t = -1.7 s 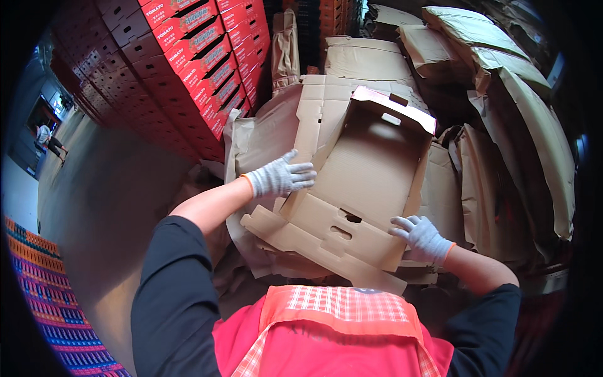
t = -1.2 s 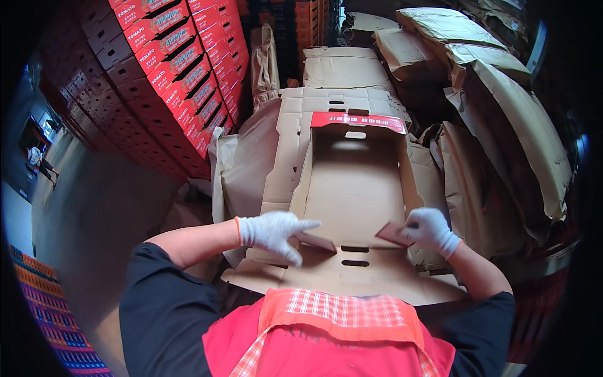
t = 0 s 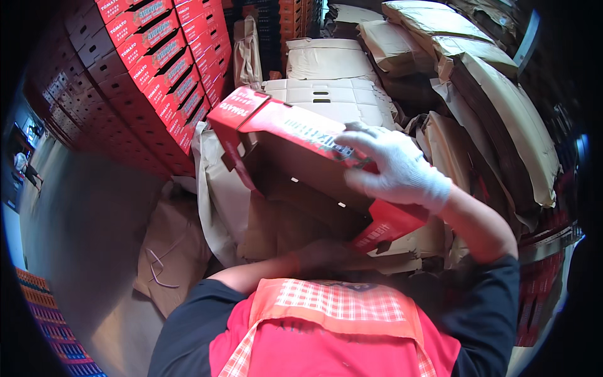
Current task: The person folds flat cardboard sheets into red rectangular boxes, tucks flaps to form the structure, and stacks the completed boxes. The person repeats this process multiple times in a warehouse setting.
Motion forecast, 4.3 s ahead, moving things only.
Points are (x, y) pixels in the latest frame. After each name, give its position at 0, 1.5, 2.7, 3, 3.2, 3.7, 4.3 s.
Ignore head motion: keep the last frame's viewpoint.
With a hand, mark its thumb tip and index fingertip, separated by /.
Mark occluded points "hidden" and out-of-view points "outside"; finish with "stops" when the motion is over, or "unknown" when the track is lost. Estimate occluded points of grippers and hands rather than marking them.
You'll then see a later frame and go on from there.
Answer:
red cardboard tomato box: (316, 170) (333, 155) (392, 144) (387, 141) (339, 145) (347, 162) (440, 341)
left hand: (351, 251)/(356, 251) (284, 227)/(287, 203) (437, 238)/(410, 163) (422, 239)/(395, 159) (340, 225)/(324, 170) (272, 239)/(258, 198) (326, 329)/(335, 325)
right hand: (354, 177)/(344, 141) (399, 136)/(393, 102) (414, 179)/(418, 169) (360, 159)/(353, 144) (352, 151)/(347, 134) (370, 244)/(369, 218) (405, 345)/(426, 350)

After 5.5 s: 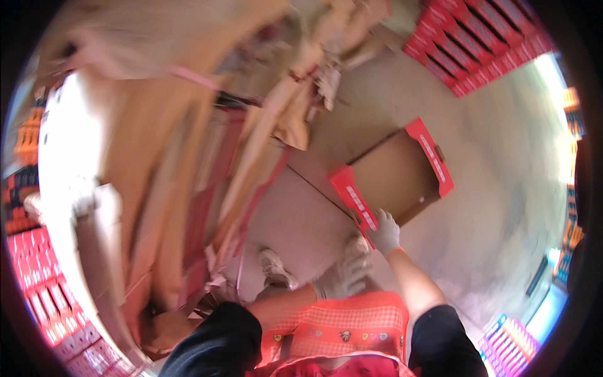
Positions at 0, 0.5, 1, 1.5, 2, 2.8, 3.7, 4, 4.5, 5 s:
red cardboard tomato box: (394, 179) outside hidden hidden hidden hidden hidden hidden hidden hidden
red cardboard tomato box: (85, 160) (85, 160) (94, 201) (94, 207) (72, 238) (85, 226) (62, 293) (61, 280) (66, 278) (55, 246)
left hand: (363, 284)/(374, 268) (101, 330)/(70, 330) (93, 289)/(103, 286) (92, 250)/(84, 254) (85, 312)/(86, 317) (95, 309)/(91, 300) unknown
right hand: (367, 227)/(378, 209) (76, 283)/(68, 262) (85, 166)/(89, 116) (104, 257)/(83, 223) (63, 242)/(57, 239) (64, 232)/(48, 187) unknown

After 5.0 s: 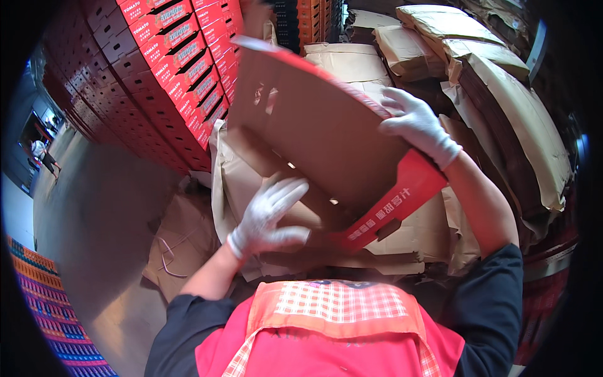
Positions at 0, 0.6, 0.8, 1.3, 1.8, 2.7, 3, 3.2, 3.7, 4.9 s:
red cardboard tomato box: (330, 151) (387, 136) (382, 130) (374, 128) (309, 121) (353, 188) (342, 208) (343, 189) (371, 157) (303, 169)
left hand: (308, 237)/(305, 186) (425, 225)/(430, 165) (429, 224)/(407, 153) (419, 239)/(413, 191) (370, 273)/(381, 248) (301, 255)/(308, 232) (278, 271)/(292, 262) (285, 221)/(282, 201) (313, 215)/(324, 213) (385, 180)/(373, 152)
right hand: (386, 127)/(382, 92) (462, 143)/(459, 131) (404, 184)/(412, 156) (344, 164)/(339, 150) (348, 161)/(354, 151) (390, 233)/(396, 213) (400, 287)/(386, 260) (394, 233)/(403, 201) (428, 158)/(414, 127) (395, 130)/(403, 129)

